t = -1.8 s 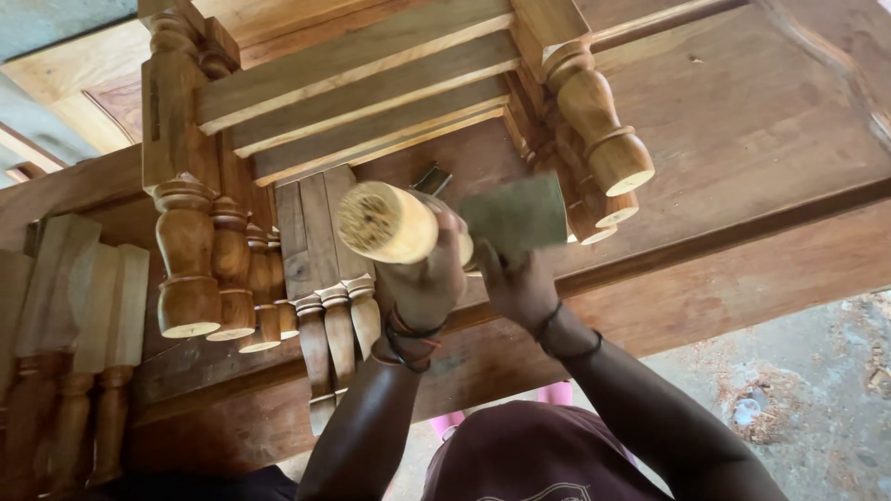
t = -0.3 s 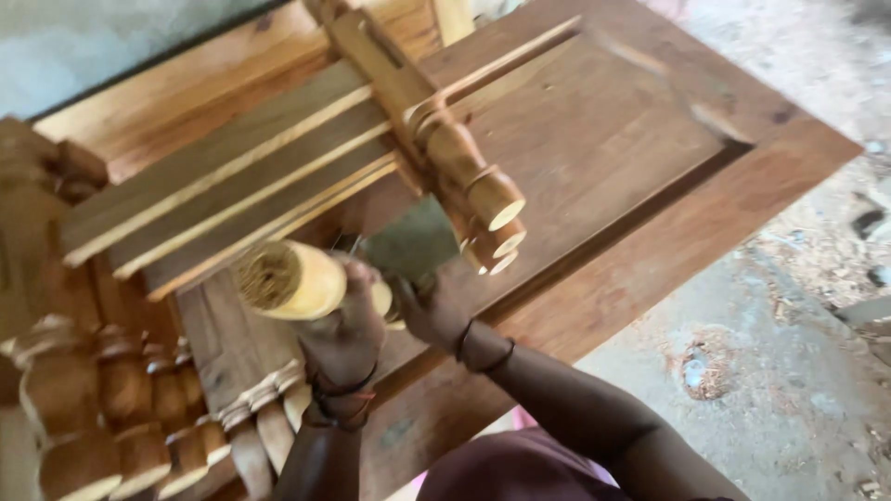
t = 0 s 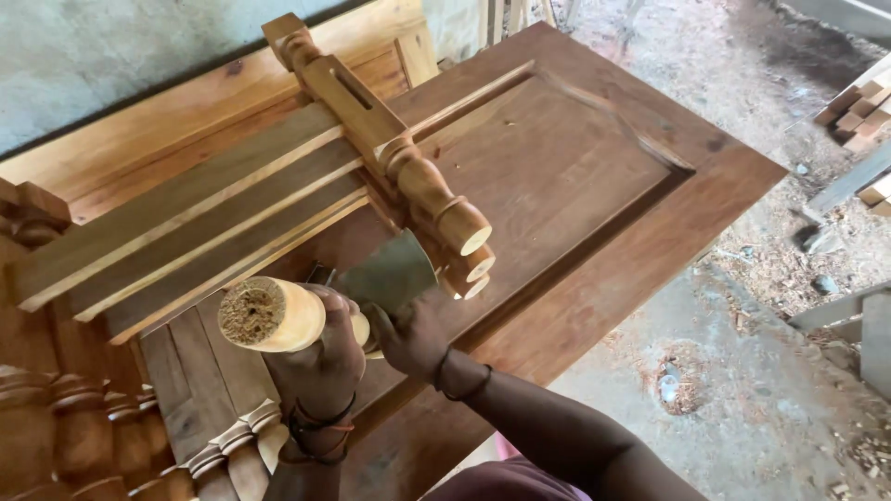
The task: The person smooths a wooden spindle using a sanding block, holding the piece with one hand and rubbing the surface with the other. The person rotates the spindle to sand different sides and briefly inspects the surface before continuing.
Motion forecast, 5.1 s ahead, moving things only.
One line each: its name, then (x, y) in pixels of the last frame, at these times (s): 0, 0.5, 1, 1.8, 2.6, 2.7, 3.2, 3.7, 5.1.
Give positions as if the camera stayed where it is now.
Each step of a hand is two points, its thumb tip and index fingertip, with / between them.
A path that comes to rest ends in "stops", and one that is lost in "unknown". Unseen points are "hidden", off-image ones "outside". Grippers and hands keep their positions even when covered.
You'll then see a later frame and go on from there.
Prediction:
pale turned wooden spindle: (317, 323) (334, 326) (347, 309) (344, 308) (334, 316) (332, 307) (334, 318) (336, 323) (503, 286)
flat grey-green sanding block: (388, 274) (420, 311) (410, 275) (431, 287) (425, 312) (413, 286) (421, 298) (402, 263) (506, 367)
left hand: (332, 295)/(325, 294) (369, 307)/(350, 298) (353, 298)/(343, 285) (361, 286)/(358, 290) (353, 289)/(344, 286) (352, 289)/(344, 286) (358, 296)/(346, 296) (357, 302)/(332, 284) (532, 291)/(519, 249)
right hand: (373, 317)/(381, 331) (394, 337)/(387, 331) (394, 316)/(386, 315) (410, 315)/(401, 301) (394, 335)/(389, 329) (393, 317)/(388, 308) (395, 331)/(384, 316) (390, 303)/(389, 305) (519, 392)/(530, 333)

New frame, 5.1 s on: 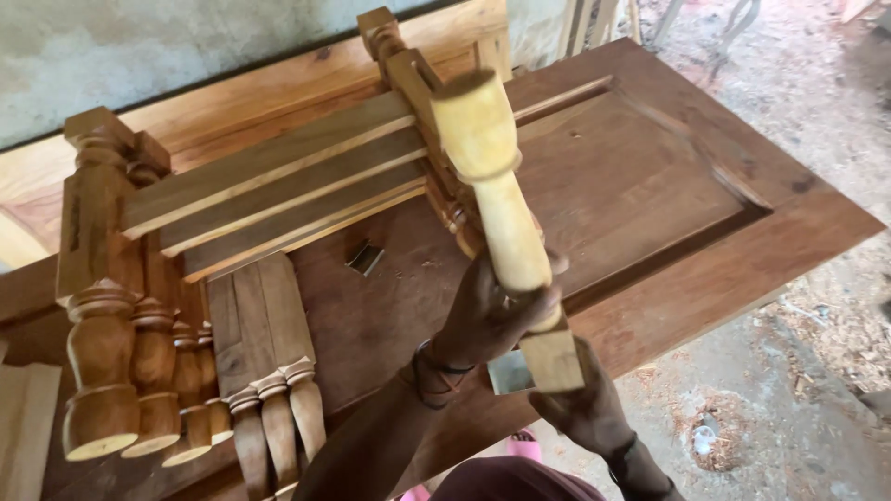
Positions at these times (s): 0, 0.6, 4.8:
pale turned wooden spindle: (529, 285) (627, 372) (810, 449)
left hand: (555, 289)/(549, 249) (652, 251)/(656, 236) (545, 372)/(572, 350)
right hand: (530, 393)/(550, 338) outside/(599, 438) unknown

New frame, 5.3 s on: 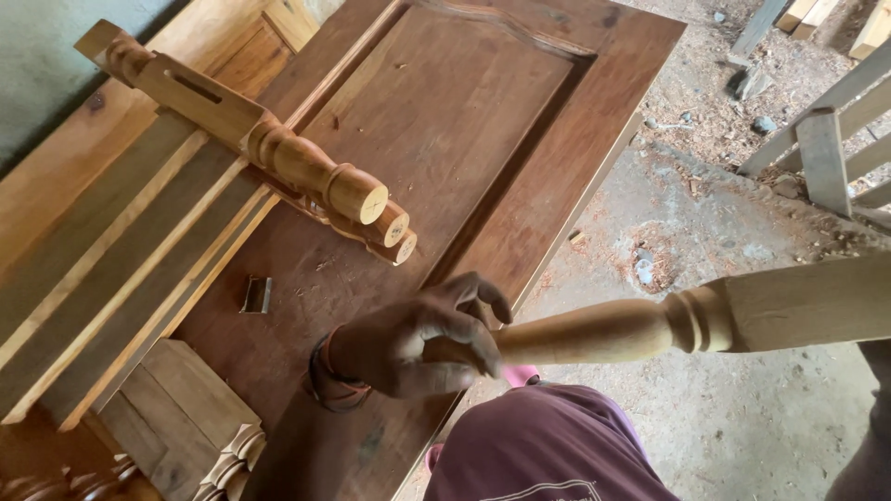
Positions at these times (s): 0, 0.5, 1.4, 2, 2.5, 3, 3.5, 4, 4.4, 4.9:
pale turned wooden spindle: (710, 317) (712, 307) (712, 312) (700, 288) (673, 275) (628, 255) (322, 235) (255, 278) (274, 302) (261, 312)
flat grey-green sanding block: hidden hidden (443, 315) (443, 315) (443, 315) (443, 315) (443, 315) (444, 324) (444, 319) (398, 304)
left hand: (474, 385)/(489, 377) (469, 369)/(478, 331) (487, 365)/(489, 350) (515, 346)/(498, 311) (546, 330)/(539, 282) (534, 310)/(523, 287) (374, 251)/(356, 230) (329, 277)/(298, 278) (330, 290)/(295, 300) (317, 307)/(275, 305)

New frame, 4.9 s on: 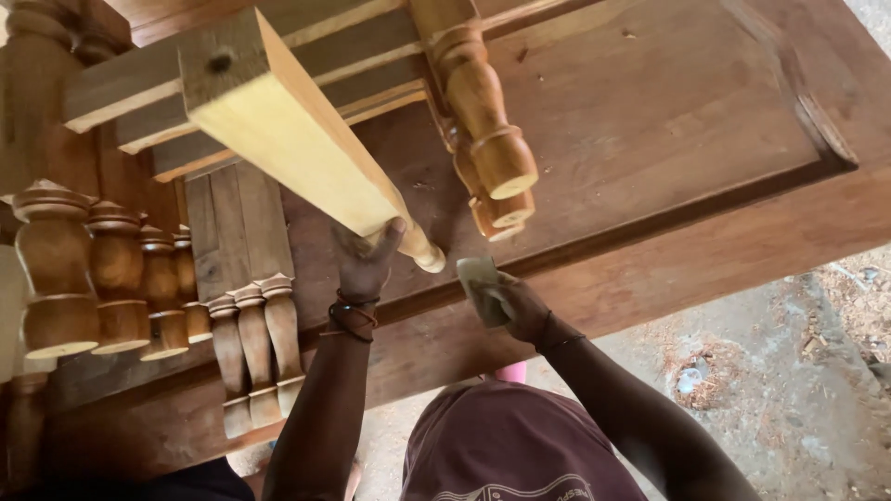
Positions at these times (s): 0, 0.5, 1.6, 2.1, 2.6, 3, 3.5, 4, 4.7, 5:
pale turned wooden spindle: (351, 195) (325, 212) (304, 175) (320, 167) (341, 149) (339, 147) (342, 151) (354, 151) stops
flat grey-green sanding block: (483, 289) (467, 287) (408, 236) (423, 244) (425, 240) (413, 231) (417, 238) (420, 238) (434, 238) (404, 245)
left hand: (399, 226)/(365, 196) (351, 207)/(295, 162) (349, 178)/(284, 160) (368, 167)/(303, 142) (382, 140)/(326, 111) (379, 136)/(318, 106) (378, 128)/(317, 106) (389, 134)/(335, 108) (394, 131)/(320, 101) (392, 130)/(311, 98)
right hand: (480, 280)/(470, 282) (486, 269)/(479, 294) (441, 247)/(438, 231) (449, 250)/(455, 258) (459, 251)/(456, 243) (453, 241)/(455, 221) (459, 248)/(458, 250) (462, 245)/(459, 239) (467, 239)/(468, 246) (457, 252)/(451, 236)

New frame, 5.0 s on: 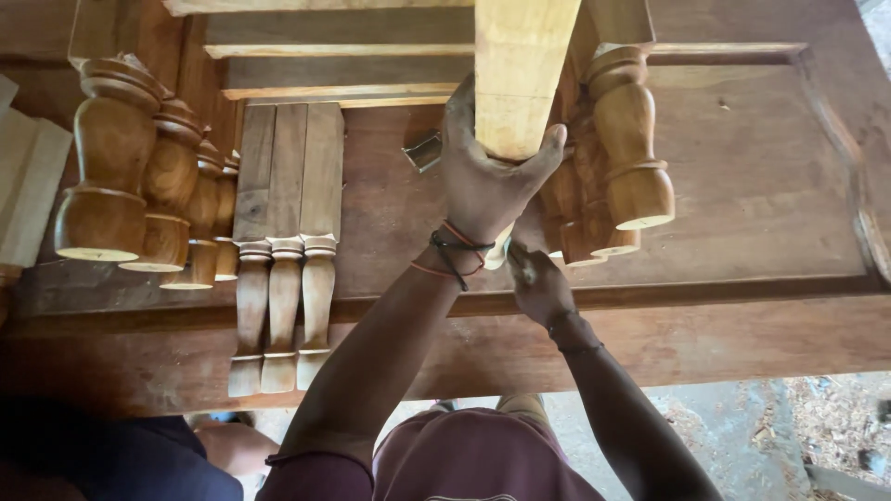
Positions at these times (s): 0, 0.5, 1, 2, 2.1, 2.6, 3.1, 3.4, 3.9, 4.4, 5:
pale turned wooden spindle: (511, 135) (501, 135) (509, 141) (506, 142) (509, 143) (517, 154) (527, 148) (527, 142) (520, 147) (515, 136) (517, 140)
flat grey-green sanding block: (517, 256) (526, 287) (517, 280) (512, 262) (512, 258) (514, 248) (510, 249) (520, 241) (507, 269) (510, 245) (511, 267)
left hand: (559, 133)/(492, 71) (553, 133)/(497, 75) (561, 142)/(494, 83) (561, 146)/(508, 90) (562, 148)/(507, 92) (576, 161)/(521, 107) (582, 158)/(526, 105) (576, 144)/(520, 88) (570, 146)/(508, 80) (561, 137)/(496, 74) (568, 139)/(509, 78)
right hand: (514, 265)/(512, 247) (536, 275)/(531, 263) (516, 253)/(524, 255) (493, 274)/(501, 253) (500, 266)/(500, 258) (508, 253)/(511, 232) (500, 259)/(507, 238) (512, 244)/(504, 245) (507, 281)/(504, 266) (505, 247)/(505, 225) (512, 278)/(508, 265)

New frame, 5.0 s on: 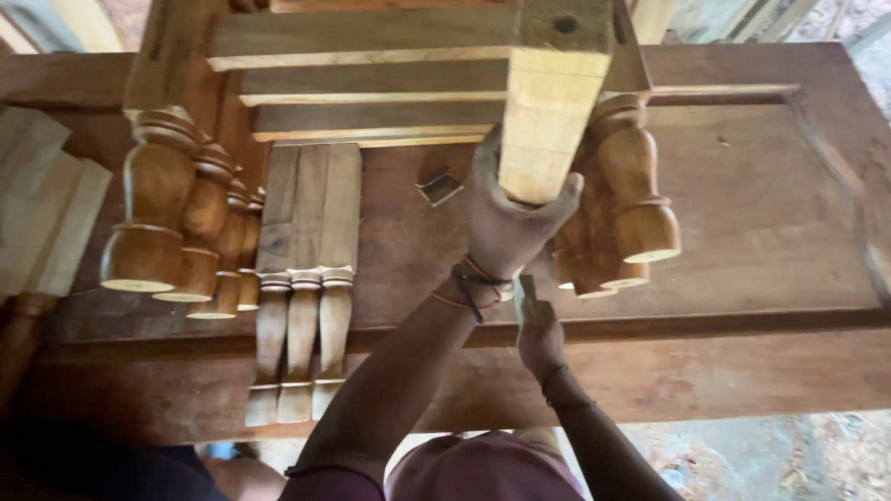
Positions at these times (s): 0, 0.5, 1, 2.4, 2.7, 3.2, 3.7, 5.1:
pale turned wooden spindle: (530, 177) (529, 175) (531, 177) (523, 175) (527, 180) (533, 180) (529, 172) (516, 204)
flat grey-green sanding block: (525, 296) (534, 271) (527, 277) (526, 281) (526, 298) (528, 279) (522, 279) (557, 321)
left hand: (579, 176)/(522, 122) (573, 179)/(521, 118) (573, 180)/(519, 119) (564, 179)/(517, 126) (569, 181)/(524, 129) (574, 187)/(533, 141) (572, 185)/(536, 141) (549, 218)/(522, 171)
right hand: (526, 308)/(521, 294) (543, 261)/(539, 241) (522, 275)/(517, 268) (521, 289)/(528, 259) (525, 312)/(519, 299) (524, 281)/(523, 262) (519, 285)/(523, 257) (558, 338)/(551, 336)

